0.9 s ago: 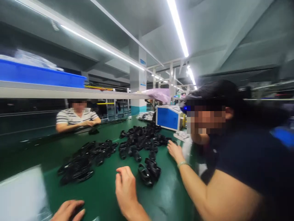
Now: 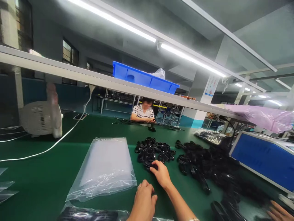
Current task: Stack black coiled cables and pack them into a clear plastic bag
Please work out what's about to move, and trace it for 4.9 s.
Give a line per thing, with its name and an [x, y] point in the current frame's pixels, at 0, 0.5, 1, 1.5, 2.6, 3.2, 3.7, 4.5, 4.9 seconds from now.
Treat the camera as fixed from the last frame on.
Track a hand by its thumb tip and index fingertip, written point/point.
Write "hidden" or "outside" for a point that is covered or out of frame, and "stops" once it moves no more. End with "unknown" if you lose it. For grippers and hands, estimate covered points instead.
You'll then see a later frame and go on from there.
black coiled cable: [153, 166] [176, 185] [174, 183] [174, 180] [184, 185] [169, 172] stops
black coiled cable: [149, 167] [154, 176] [154, 176] [154, 176] [154, 176] [154, 176] [169, 180] [169, 186] [169, 186]
left hand: [153, 197]/[155, 195] [154, 191]/[155, 192] [154, 196]/[156, 187] [156, 194]/[156, 183] [156, 196]/[157, 190] [151, 191]/[154, 187] [151, 191]/[154, 190] [152, 192]/[154, 190] [151, 193]/[154, 191]
right hand: [152, 169]/[152, 166] [181, 186]/[177, 192] [180, 187]/[178, 192] [182, 185]/[180, 190] [191, 190]/[185, 193] [166, 188]/[164, 186] [176, 182]/[175, 188] [183, 190]/[180, 187] [186, 192]/[182, 192]

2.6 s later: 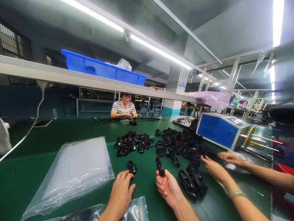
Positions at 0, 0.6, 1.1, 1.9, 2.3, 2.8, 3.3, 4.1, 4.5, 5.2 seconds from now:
black coiled cable: [160, 167] [148, 160] stops
black coiled cable: [132, 167] [132, 167] [145, 166] [146, 172] [146, 172] [146, 172] [146, 172] [146, 172] [146, 172] [142, 175]
left hand: [132, 184]/[134, 178] [127, 181]/[131, 177] [127, 181]/[131, 180] [128, 182]/[130, 180] [127, 183]/[130, 181] [131, 177]/[131, 174] [129, 181]/[129, 175] [124, 186]/[125, 189] [131, 170]/[132, 173] [132, 169]/[134, 172]
right hand: [162, 169]/[157, 173] [141, 174]/[139, 173] [149, 167]/[150, 172] [155, 171]/[154, 170] [158, 172]/[156, 174] [143, 178]/[142, 178] [127, 202]/[128, 193] [118, 218]/[117, 212] [123, 210]/[120, 210] [143, 176]/[143, 172]

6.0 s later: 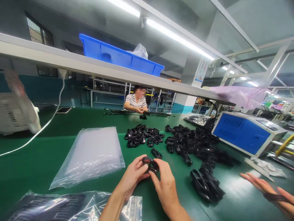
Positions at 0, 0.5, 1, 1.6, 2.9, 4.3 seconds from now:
black coiled cable: [151, 165] [148, 167] [143, 169] [143, 168] [144, 171] [142, 171]
left hand: [147, 164]/[148, 155] [146, 162]/[146, 157] [143, 161]/[144, 157] [144, 159]/[144, 156] [142, 163]/[146, 158] [140, 164]/[144, 160]
right hand: [154, 171]/[154, 161] [150, 172]/[149, 171] [144, 177]/[144, 175] [144, 175]/[149, 173] [145, 177]/[146, 173] [145, 175]/[146, 178]

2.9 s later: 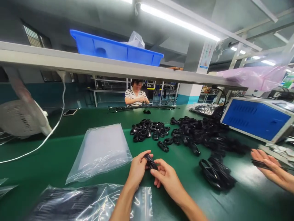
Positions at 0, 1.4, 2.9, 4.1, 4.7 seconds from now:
left hand: [148, 156]/[152, 151] [146, 157]/[150, 153] [151, 155]/[153, 151] [156, 160]/[155, 161] [157, 159]/[157, 165]
right hand: [152, 169]/[152, 165] [152, 167]/[153, 170] [153, 165]/[154, 167] [153, 171]/[157, 175] [154, 166]/[157, 169]

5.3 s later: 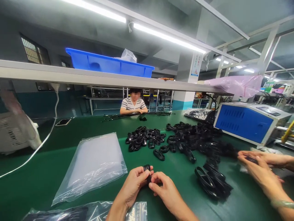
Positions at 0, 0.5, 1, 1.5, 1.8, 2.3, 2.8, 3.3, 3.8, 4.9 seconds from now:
black coiled cable: [147, 173] [148, 172] [166, 171] stops
black coiled cable: hidden hidden hidden [138, 144] [139, 141] [143, 169] [148, 172] [149, 173] [146, 174] [141, 173]
left hand: [151, 170]/[154, 174] [150, 169]/[154, 172] [133, 161]/[135, 166] [128, 160]/[132, 166] [129, 159]/[133, 165] [150, 179]/[144, 156] [156, 187]/[150, 161] [151, 190]/[150, 164] [151, 172]/[150, 162] [146, 165]/[144, 159]
right hand: [151, 185]/[152, 185] [150, 182]/[151, 183] [161, 165]/[162, 165] [138, 146]/[138, 145] [139, 145]/[139, 145] [146, 182]/[143, 178] [152, 174]/[145, 178] [148, 178]/[144, 181] [146, 182]/[145, 187] [168, 172]/[168, 163]

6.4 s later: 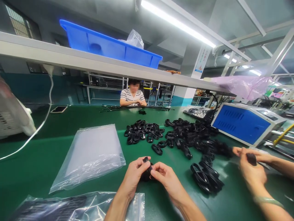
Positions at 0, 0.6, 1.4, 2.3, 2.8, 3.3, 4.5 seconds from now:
black coiled cable: [149, 170] [150, 170] [149, 170] [149, 169] [149, 167] [149, 162] [150, 168]
black coiled cable: [145, 171] [146, 172] [146, 174] [147, 178] stops
left hand: [150, 162]/[153, 170] [150, 162]/[153, 166] [150, 163]/[153, 166] [148, 159]/[151, 166] [148, 159]/[151, 163] [146, 160]/[147, 155] [149, 160]/[150, 166]
right hand: [152, 169]/[151, 170] [249, 152]/[249, 158] [153, 166]/[151, 172] [150, 174]/[151, 175] [150, 172]/[151, 175] [155, 170]/[155, 164] [153, 169]/[153, 170]

